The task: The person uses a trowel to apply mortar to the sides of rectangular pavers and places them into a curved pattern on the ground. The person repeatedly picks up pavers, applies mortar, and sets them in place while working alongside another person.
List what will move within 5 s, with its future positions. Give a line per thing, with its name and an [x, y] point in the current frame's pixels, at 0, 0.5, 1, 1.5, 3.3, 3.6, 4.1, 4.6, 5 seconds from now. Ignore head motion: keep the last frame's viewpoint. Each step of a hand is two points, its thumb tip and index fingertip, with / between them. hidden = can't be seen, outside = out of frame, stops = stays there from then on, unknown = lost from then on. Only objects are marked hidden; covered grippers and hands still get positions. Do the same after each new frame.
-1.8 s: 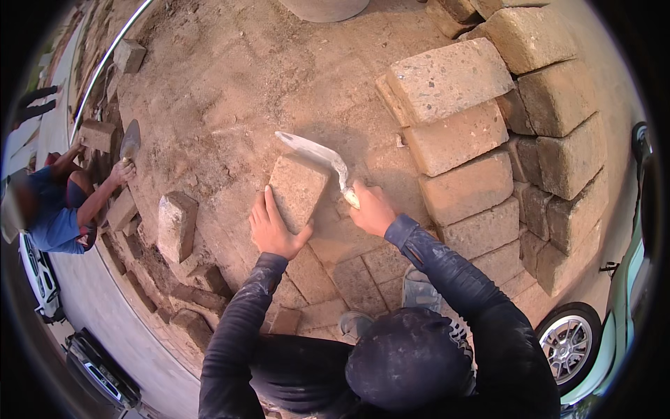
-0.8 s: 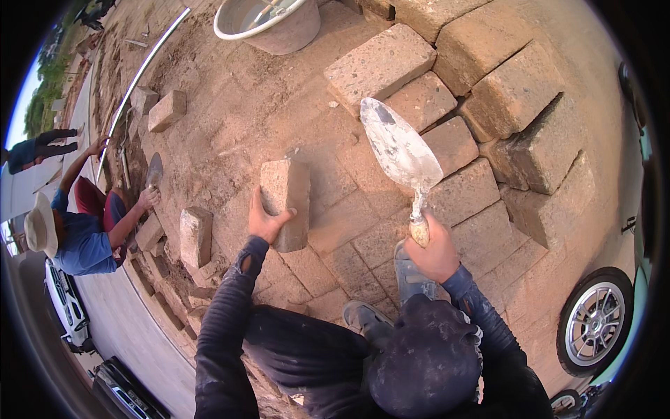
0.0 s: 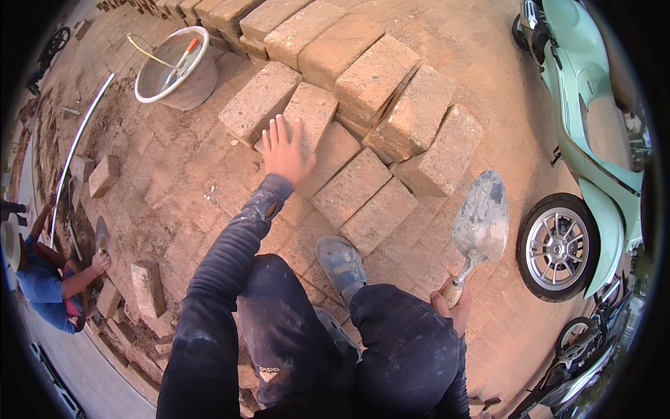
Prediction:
steel trowel with wooden handle: [479, 228] [491, 210] [278, 187] [291, 242] [288, 260] [273, 264] [263, 284] [270, 269] [264, 278]
rectangular concrete paver: [304, 117] [290, 120] [296, 128] stops
rectangular concrete paver: hidden hidden [241, 376] [245, 357] [247, 296] [250, 297] [251, 306] stops
left hand: [311, 156]/[298, 120] [289, 145]/[288, 118] [257, 343]/[235, 341] [258, 362]/[225, 363] [234, 296]/[213, 304] [254, 313]/[210, 289] [266, 311]/[225, 311] [267, 310]/[226, 305] [265, 315]/[225, 308]
right hand: [435, 293]/[444, 292] [463, 270]/[471, 268] [332, 241]/[332, 229] [336, 277]/[338, 267] [319, 291]/[320, 279] [303, 279]/[306, 268] [301, 317]/[299, 301] [295, 296]/[297, 284] [303, 308]/[306, 296]

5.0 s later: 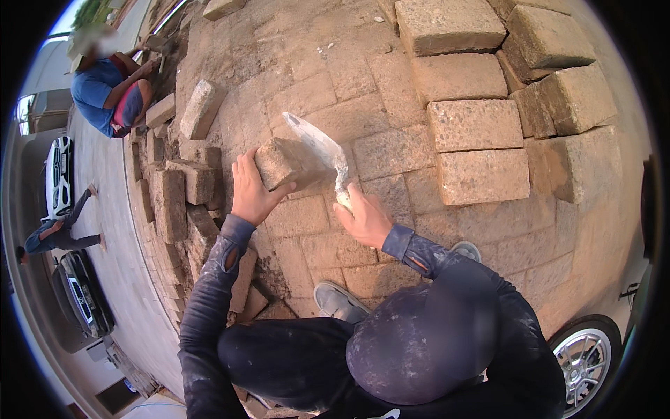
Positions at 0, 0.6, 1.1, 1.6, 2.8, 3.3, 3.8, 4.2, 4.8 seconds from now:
steel trowel with wooden handle: [321, 146] [332, 142] [289, 146] [367, 129] [372, 158] [368, 189] [503, 216] [506, 209] [477, 170]
rectangular concrete paver: [287, 163] [286, 162] [299, 162] [298, 148] [302, 197] [302, 196] [427, 102] [466, 69] [466, 69]
left hand: [292, 183]/[257, 145] [291, 192]/[256, 153] [302, 177]/[264, 153] [311, 163]/[258, 145] [284, 239]/[260, 200] [284, 232]/[257, 200] [388, 141]/[380, 59] [443, 109]/[417, 82] [273, 127]/[255, 104]
right hand: [337, 207]/[350, 198] [362, 201]/[370, 187] [355, 152]/[353, 141] [366, 184]/[377, 176] [375, 217]/[380, 209] [380, 236]/[386, 233] [498, 293]/[500, 289] [508, 286]/[509, 283] [481, 244]/[484, 235]

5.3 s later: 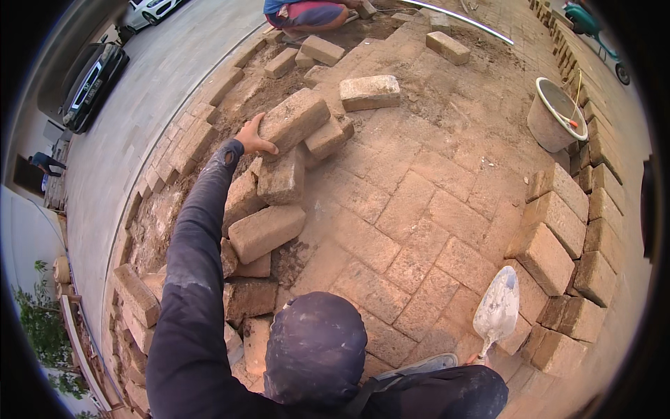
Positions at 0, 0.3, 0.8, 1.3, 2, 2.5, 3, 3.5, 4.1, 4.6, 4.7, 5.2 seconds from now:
steel trowel with wooden handle: [496, 310] [494, 305] [480, 299] [486, 298] [491, 311] [464, 294] [412, 242] [404, 244] [386, 268] [412, 232] [435, 221] [406, 252]
rectangular concrete paver: [292, 122] [305, 122] [308, 128] [352, 164] [379, 185] [395, 205] [377, 239] [378, 240] [376, 232] [372, 238] [369, 237] [389, 244]
left hand: [277, 150]/[265, 111] [293, 155]/[276, 118] [310, 135]/[279, 119] [306, 122]/[293, 112] [400, 152]/[363, 137] [403, 200]/[373, 167] [372, 255]/[362, 214] [375, 259]/[364, 218] [364, 258]/[348, 219] [374, 258]/[355, 220] [368, 256]/[350, 218] [381, 252]/[380, 204]
right hand: [460, 367]/[467, 362] [461, 359]/[467, 354] [453, 352]/[456, 348] [458, 350]/[461, 349] [457, 361]/[461, 360] [438, 336]/[439, 337] [396, 296]/[405, 286] [397, 296]/[404, 288] [425, 303]/[430, 295] [434, 285]/[442, 270] [429, 279]/[437, 265] [394, 290]/[402, 282]

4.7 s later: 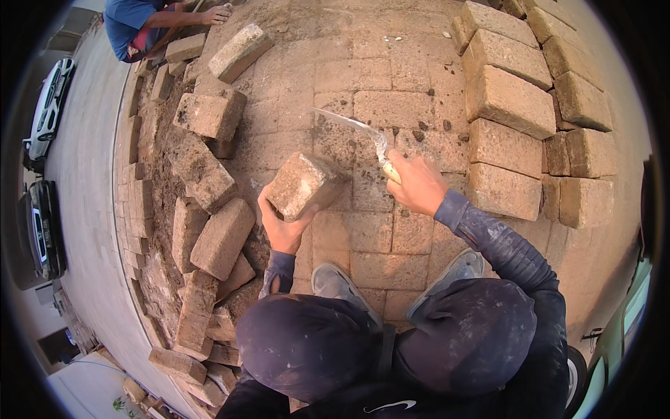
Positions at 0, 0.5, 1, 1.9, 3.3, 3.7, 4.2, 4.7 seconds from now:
steel trowel with wooden handle: [361, 129] [358, 174] [347, 169] [335, 150] [338, 138] [325, 152] [455, 168] [577, 241]
rectangular concrete paver: [306, 185] [326, 182] [319, 178] [313, 164] [310, 150] [303, 155] [343, 150] [506, 145]
left hand: [315, 204]/[275, 179] [320, 195]/[287, 149] [293, 166]/[270, 159] [309, 181]/[268, 152] [293, 124]/[253, 123] [279, 128]/[243, 137] [306, 132]/[278, 122] [453, 115]/[426, 104]
right hand: [391, 191]/[392, 171] [369, 218]/[374, 206] [350, 223]/[359, 206] [350, 220]/[355, 200] [342, 208]/[349, 194] [335, 206]/[341, 195] [447, 241]/[449, 230] [520, 272]/[526, 272]

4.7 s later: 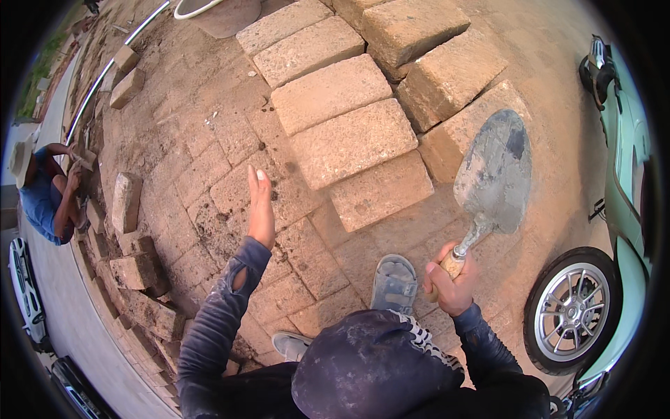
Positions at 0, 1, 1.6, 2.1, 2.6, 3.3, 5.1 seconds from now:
steel trowel with wooden handle: [491, 183] [344, 153] [351, 162] [260, 233] [199, 288] [207, 279] [194, 272]
rectangular concrete paver: [155, 314] [155, 314] [150, 322] [194, 305] [181, 307] [187, 302] [190, 304]
left hand: [266, 173]/[257, 166] [182, 307]/[150, 325] [164, 320]/[149, 338] [214, 320]/[176, 299] [208, 311]/[154, 299] [200, 314]/[160, 302] [193, 320]/[168, 321]
right hand: [430, 265]/[439, 260] [338, 256]/[346, 241] [345, 255]/[354, 245] [294, 291]/[304, 283] [241, 315]/[242, 301] [247, 301]/[248, 288] [231, 305]/[237, 300]

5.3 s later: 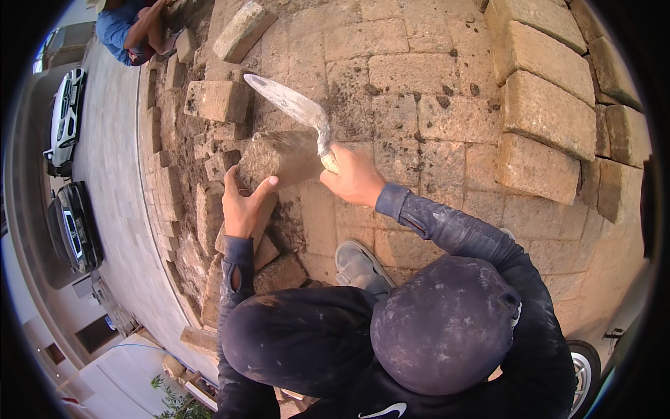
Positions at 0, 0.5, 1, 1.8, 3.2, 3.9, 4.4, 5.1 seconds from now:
steel trowel with wooden handle: [295, 107] [320, 109] [320, 117] [321, 122] [296, 39] [319, 120] [294, 148] [315, 144]
left hand: [275, 179]/[236, 168] [273, 177]/[234, 167] [276, 179]/[235, 158] [287, 171]/[247, 139] [281, 130]/[244, 133] [241, 161]/[234, 160] [277, 181]/[245, 149] [272, 176]/[233, 157]
right hand: [329, 169]/[338, 161] [340, 167]/[347, 160] [343, 167]/[352, 164] [333, 169]/[343, 171] [358, 86]/[371, 71] [327, 186]/[336, 174] [307, 208]/[316, 192] [324, 199]/[330, 187]

